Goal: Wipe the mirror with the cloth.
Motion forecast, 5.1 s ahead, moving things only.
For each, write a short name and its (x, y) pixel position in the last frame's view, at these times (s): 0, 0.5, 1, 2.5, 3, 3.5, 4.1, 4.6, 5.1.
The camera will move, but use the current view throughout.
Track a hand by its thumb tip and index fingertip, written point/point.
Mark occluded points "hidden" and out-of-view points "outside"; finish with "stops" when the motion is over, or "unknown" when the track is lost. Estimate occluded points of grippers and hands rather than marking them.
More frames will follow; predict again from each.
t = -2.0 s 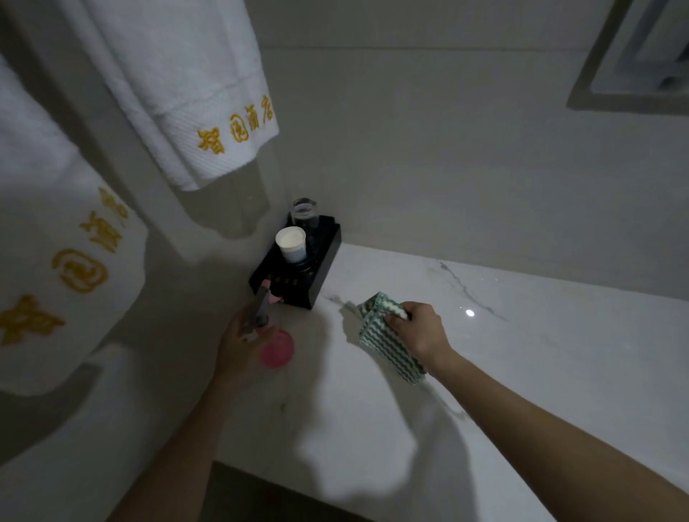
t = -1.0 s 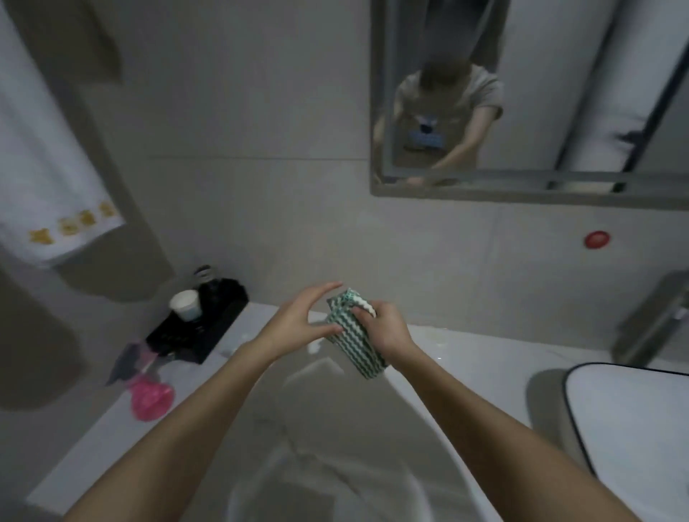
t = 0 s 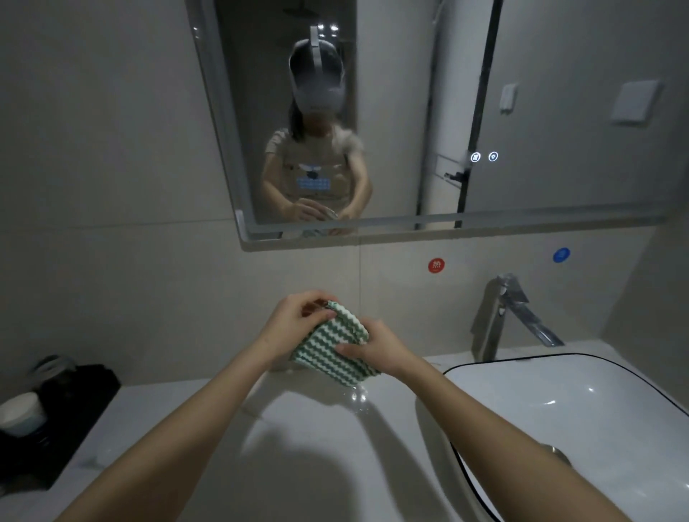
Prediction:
green and white striped cloth: (331, 344) (294, 300) (362, 132) outside outside outside outside outside outside
left hand: (331, 314)/(339, 304) (273, 265)/(269, 242) (247, 162)/(242, 138) outside outside outside outside outside outside
right hand: (336, 347)/(335, 334) (298, 288)/(294, 284) (351, 140)/(360, 125) outside outside outside outside outside outside

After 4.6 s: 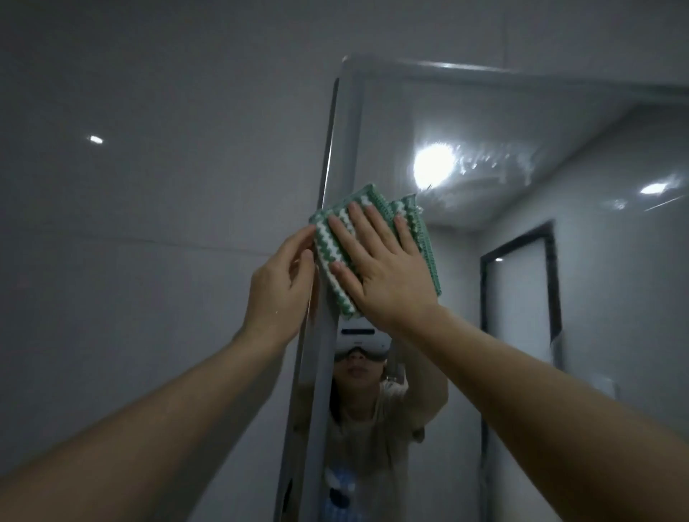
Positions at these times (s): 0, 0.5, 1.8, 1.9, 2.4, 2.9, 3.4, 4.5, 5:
green and white striped cloth: (372, 249) (479, 129) (563, 185) (556, 197) (357, 227) (469, 272) (505, 350) (545, 404) (539, 453)
left hand: (306, 250)/(315, 224) (373, 129)/(374, 99) (462, 172)/(456, 138) (458, 182)/(453, 147) (298, 191)/(294, 157) (388, 259)/(387, 219) (329, 329)/(324, 283) (427, 406)/(420, 348) (389, 436)/(383, 374)
right hand: (335, 260)/(335, 215) (450, 118)/(462, 85) (531, 169)/(550, 132) (524, 181)/(545, 144) (318, 221)/(330, 180) (437, 281)/(444, 233) (464, 334)/(493, 294) (510, 414)/(517, 362) (500, 438)/(529, 399)

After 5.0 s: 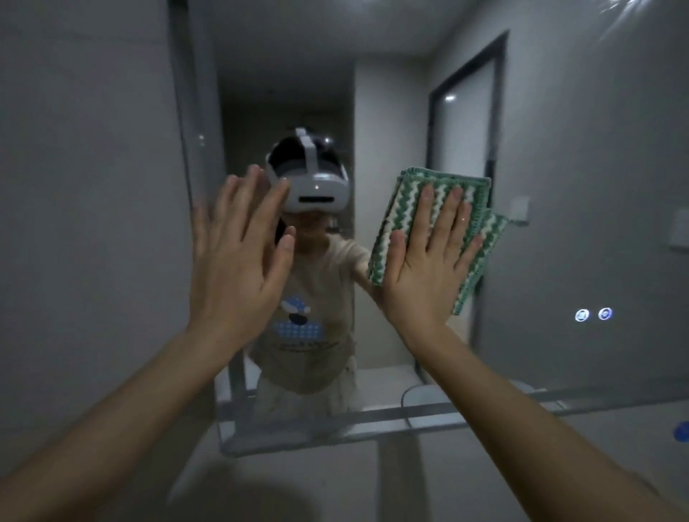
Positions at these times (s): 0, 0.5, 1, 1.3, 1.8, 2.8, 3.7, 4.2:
green and white striped cloth: (435, 234) (252, 297) (350, 316) (458, 331) (374, 324) (470, 362) (257, 418) (378, 345)
left hand: (288, 230)/(279, 174) (180, 300)/(200, 279) (186, 323)/(215, 319) (184, 323)/(217, 323) (209, 344)/(228, 329) (184, 330)/(217, 331) (185, 330)/(215, 329) (178, 286)/(217, 298)
right hand: (403, 226)/(433, 190) (212, 322)/(208, 275) (322, 344)/(309, 302) (427, 337)/(441, 295) (337, 321)/(360, 282) (439, 374)/(448, 335) (224, 456)/(205, 425) (350, 355)/(353, 313)

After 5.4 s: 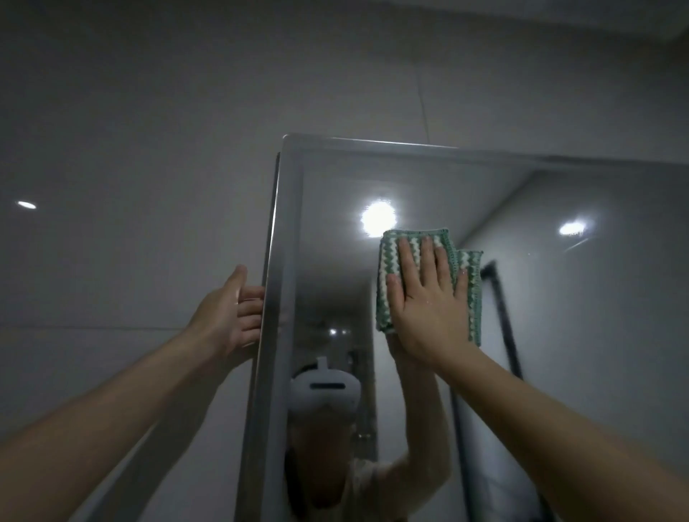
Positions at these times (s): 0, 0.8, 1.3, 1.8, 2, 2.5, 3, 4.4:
green and white striped cloth: (426, 284) (353, 179) (339, 169) (316, 262) (319, 309) (432, 214) (384, 249) (580, 398)
left hand: (245, 265)/(275, 295) (253, 218)/(276, 260) (249, 242)/(278, 274) (224, 279)/(270, 302) (227, 321)/(266, 346) (277, 248)/(275, 285) (253, 276)/(275, 303) (536, 350)/(501, 310)
right hand: (395, 271)/(406, 233) (321, 169)/(326, 140) (308, 155)/(320, 131) (276, 264)/(274, 225) (279, 324)/(273, 282) (403, 203)/(409, 173) (350, 242)/(358, 205) (567, 421)/(533, 371)

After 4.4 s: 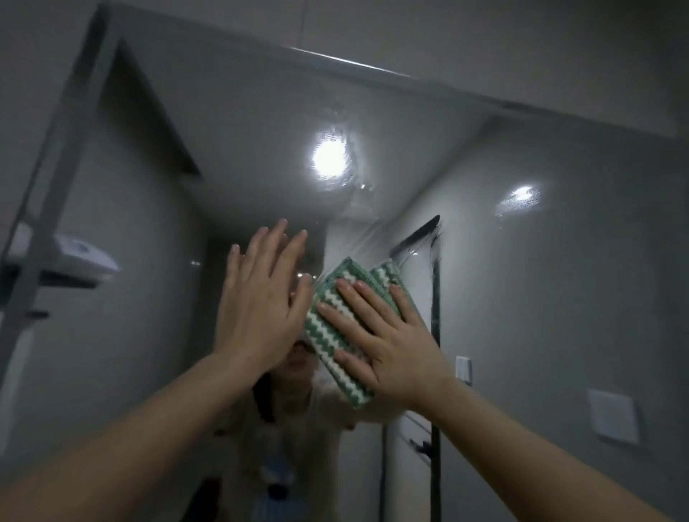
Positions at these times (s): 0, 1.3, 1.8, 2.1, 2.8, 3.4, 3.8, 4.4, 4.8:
green and white striped cloth: (360, 326) (338, 126) (430, 116) (510, 163) (370, 153) (442, 216) (377, 239) (507, 345) (390, 404)
left hand: (307, 273)/(301, 234) (296, 180)/(284, 138) (296, 182)/(284, 143) (296, 183)/(282, 146) (299, 186)/(280, 151) (336, 240)/(322, 201) (324, 269)/(305, 227) (330, 355)/(326, 305) (297, 397)/(296, 345)
right hand: (338, 345)/(326, 298) (306, 114)/(312, 76) (402, 101)/(420, 73) (490, 138)/(512, 121) (343, 147)/(346, 109) (416, 197)/(437, 165) (348, 246)/(349, 203) (482, 342)/(502, 308) (349, 408)/(368, 360)

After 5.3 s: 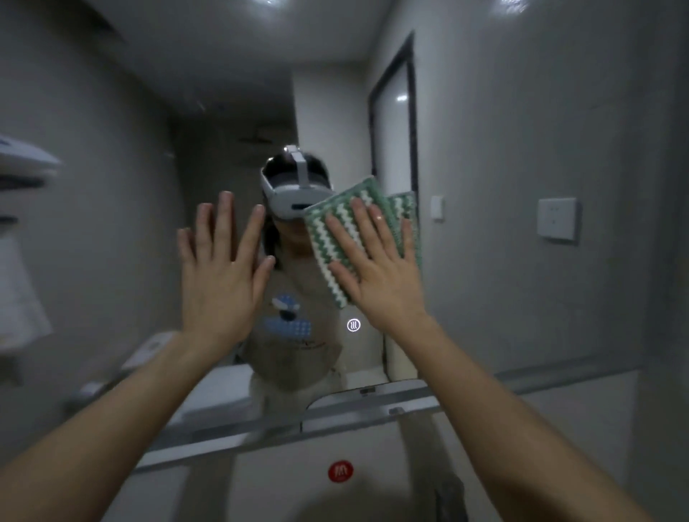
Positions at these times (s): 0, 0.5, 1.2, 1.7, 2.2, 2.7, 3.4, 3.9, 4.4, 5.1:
green and white striped cloth: (362, 239) (454, 305) (304, 400) (286, 370) (393, 382) (438, 346) (266, 296) (276, 325) (403, 362) (594, 277)
left hand: (269, 252)/(252, 208) (289, 299)/(283, 254) (230, 363)/(220, 316) (206, 363)/(190, 316) (279, 368)/(236, 324) (282, 364)/(242, 319) (200, 372)/(182, 322) (204, 386)/(189, 335) (267, 399)/(251, 348) (492, 331)/(473, 284)
right hand: (336, 257)/(339, 215) (430, 307)/(453, 274) (273, 415)/(280, 373) (262, 393)/(251, 357) (375, 399)/(370, 363) (417, 355)/(426, 317) (235, 321)/(228, 285) (250, 364)/(237, 327) (388, 386)/(382, 346) (573, 293)/(571, 257)

